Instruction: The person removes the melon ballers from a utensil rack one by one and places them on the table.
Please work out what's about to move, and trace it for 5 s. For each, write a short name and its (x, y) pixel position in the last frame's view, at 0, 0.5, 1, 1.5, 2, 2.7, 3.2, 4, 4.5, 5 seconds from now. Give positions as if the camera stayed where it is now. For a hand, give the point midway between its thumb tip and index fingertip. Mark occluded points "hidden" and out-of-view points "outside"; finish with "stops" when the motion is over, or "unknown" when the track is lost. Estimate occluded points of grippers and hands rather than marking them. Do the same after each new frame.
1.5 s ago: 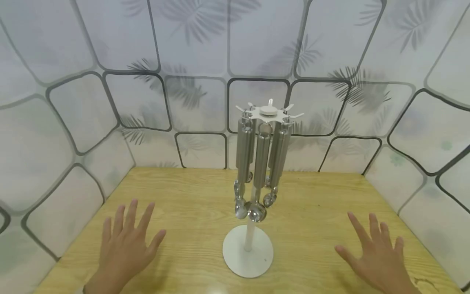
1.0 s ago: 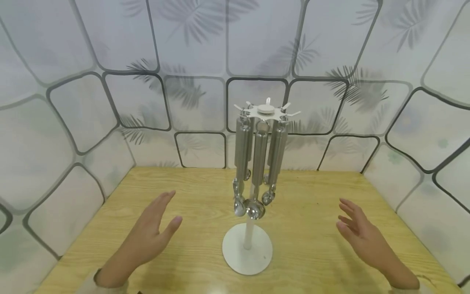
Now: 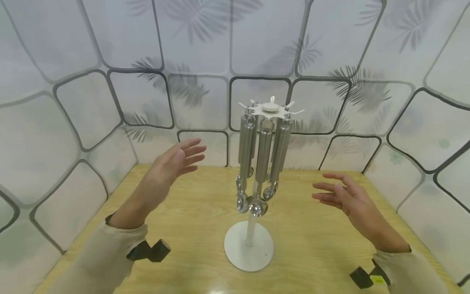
steel melon baller with oval scoop: (283, 156) (283, 156) (283, 156) (283, 156) (283, 156) (283, 156) (284, 155) (289, 151) (296, 148) (306, 150)
left hand: (194, 145) (205, 121) (224, 100) (235, 93) (253, 93) (263, 96) (263, 97) (266, 103) stops
right hand: (327, 180) (319, 168) (310, 159) (302, 154) (294, 150) (285, 151) (278, 159) (284, 160) (290, 157) (301, 160)

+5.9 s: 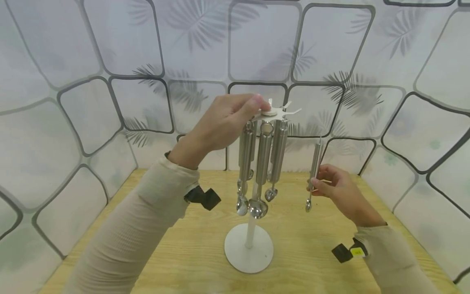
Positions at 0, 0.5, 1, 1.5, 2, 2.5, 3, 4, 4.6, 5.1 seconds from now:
steel melon baller with oval scoop: (314, 172) (314, 187) (312, 200) (315, 215) (308, 226) (304, 231) (303, 233) stops
right hand: (310, 179) (310, 189) (309, 199) (304, 208) (302, 216) (301, 222) (300, 226) (300, 221) (300, 193) (292, 178)

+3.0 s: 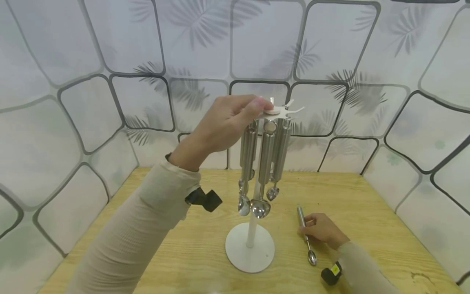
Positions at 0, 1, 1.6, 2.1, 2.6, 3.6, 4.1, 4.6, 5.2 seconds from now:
steel melon baller with round scoop: (279, 159) (279, 159) (279, 159) (279, 159) (279, 159) (279, 161) (285, 160) (301, 159) (313, 171)
left hand: (267, 106) (267, 108) (269, 113) (271, 115) (271, 114) (267, 106) (267, 106) (268, 107) (269, 110)
right hand: (301, 226) (301, 221) (302, 193) (295, 178) (289, 170) (275, 176) (280, 178) (293, 178) (308, 186)

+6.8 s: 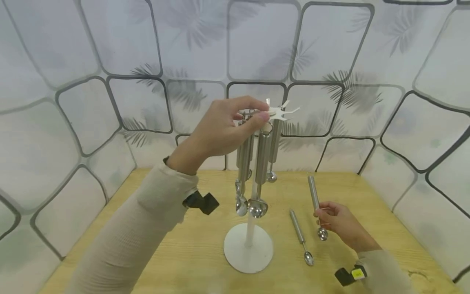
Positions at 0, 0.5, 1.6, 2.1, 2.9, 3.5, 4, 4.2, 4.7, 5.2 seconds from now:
steel melon baller with round scoop: (316, 206) (317, 215) (314, 230) stops
right hand: (315, 209) (315, 218) (314, 232) (313, 234) (313, 235) (314, 216) (308, 192) (304, 185) (295, 170) (284, 158)

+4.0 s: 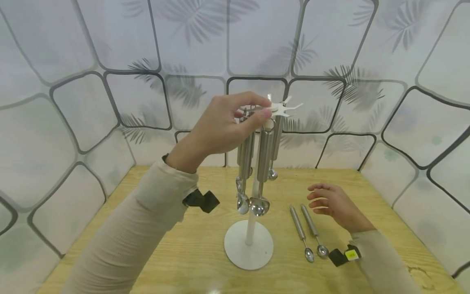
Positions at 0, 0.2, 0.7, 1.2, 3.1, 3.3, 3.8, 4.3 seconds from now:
steel melon baller with fluted scoop: (275, 145) (275, 145) (275, 145) (275, 145) (299, 139) (303, 141) (314, 156) (322, 172)
right hand: (309, 189) (305, 182) (297, 167) (285, 155) (294, 144) (298, 146) (310, 159) (318, 173)

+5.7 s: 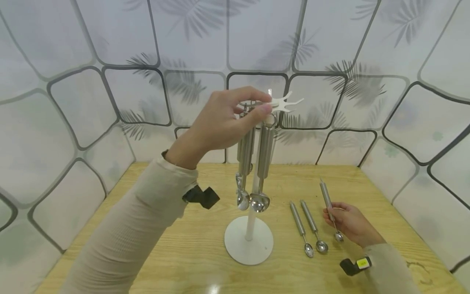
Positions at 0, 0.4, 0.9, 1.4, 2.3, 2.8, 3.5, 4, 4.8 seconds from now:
steel melon baller with fluted scoop: (330, 210) (333, 216) (331, 221) (328, 223) (322, 224) stops
right hand: (327, 206) (330, 213) (329, 217) (326, 219) (320, 219) (320, 219) (322, 217) (320, 203) (301, 175)

